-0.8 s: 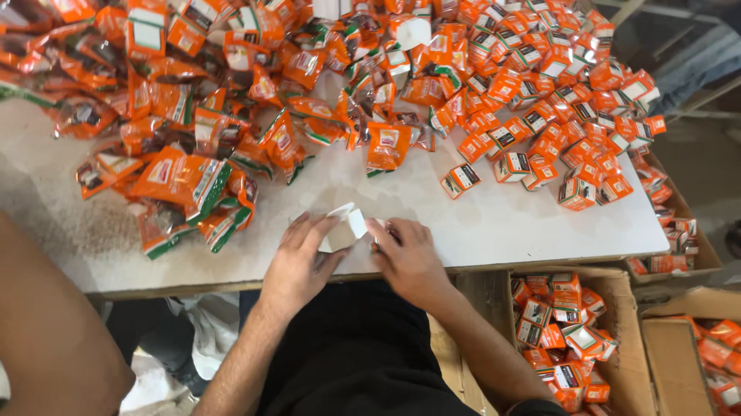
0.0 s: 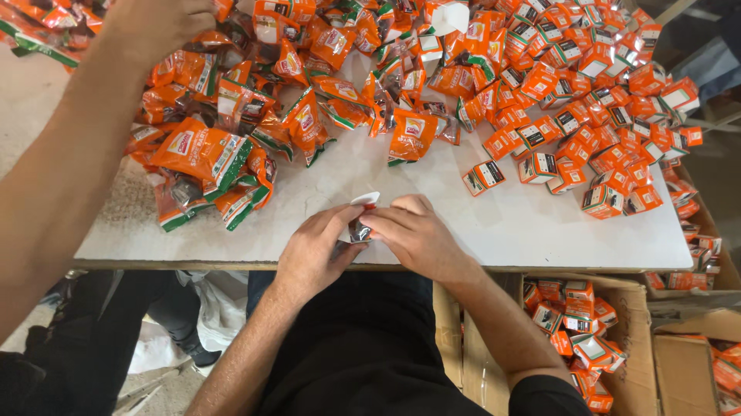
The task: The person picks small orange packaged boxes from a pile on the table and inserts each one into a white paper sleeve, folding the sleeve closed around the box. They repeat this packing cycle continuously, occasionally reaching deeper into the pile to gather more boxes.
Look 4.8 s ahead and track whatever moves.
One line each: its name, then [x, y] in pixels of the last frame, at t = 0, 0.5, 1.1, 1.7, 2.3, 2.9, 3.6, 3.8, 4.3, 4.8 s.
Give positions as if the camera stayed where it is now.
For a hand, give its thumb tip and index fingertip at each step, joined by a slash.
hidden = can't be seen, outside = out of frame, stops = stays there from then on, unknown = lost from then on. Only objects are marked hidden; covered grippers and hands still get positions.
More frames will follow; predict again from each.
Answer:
small orange carton with white flaps: [361, 222] [363, 220] [364, 216] [365, 228] [362, 227] [390, 205] [527, 185] stops
small orange carton with white flaps: hidden hidden hidden hidden hidden hidden [250, 18] [334, 187] [373, 224] [363, 230]
orange plastic packet: hidden hidden hidden hidden hidden hidden [387, 192] [400, 234] stops
orange and green plastic packet: [411, 135] [411, 135] [411, 135] [411, 135] [411, 135] [411, 135] [405, 147] [400, 173] stops
left hand: [361, 249]/[356, 215] [355, 247]/[349, 217] [354, 246]/[356, 228] [352, 245]/[340, 225] [353, 245]/[351, 227] [314, 194]/[322, 171] [263, 42]/[248, 12] [355, 196]/[338, 185] [365, 260]/[363, 245] [351, 264]/[344, 248]
right hand: [379, 237]/[367, 217] [359, 249]/[362, 225] [370, 237]/[363, 222] [364, 243]/[357, 220] [364, 240]/[358, 222] [394, 217]/[388, 209] [367, 207]/[369, 171] [384, 234]/[397, 204] [380, 232]/[393, 202] [381, 217]/[385, 215]

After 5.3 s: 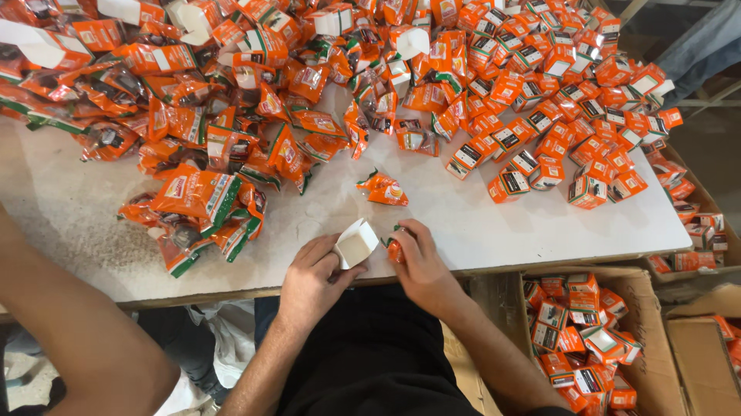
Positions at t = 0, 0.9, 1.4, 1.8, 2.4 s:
orange plastic packet: [396, 250] [354, 249] [366, 246] stops
left hand: [360, 272]/[332, 272] [357, 270]/[335, 268] [356, 270]/[356, 242] [356, 271]/[356, 252] [356, 269]/[351, 256]
right hand: [393, 260]/[399, 233] [363, 254]/[351, 238] [377, 259]/[375, 239] [368, 261]/[365, 238] [368, 248]/[369, 231]

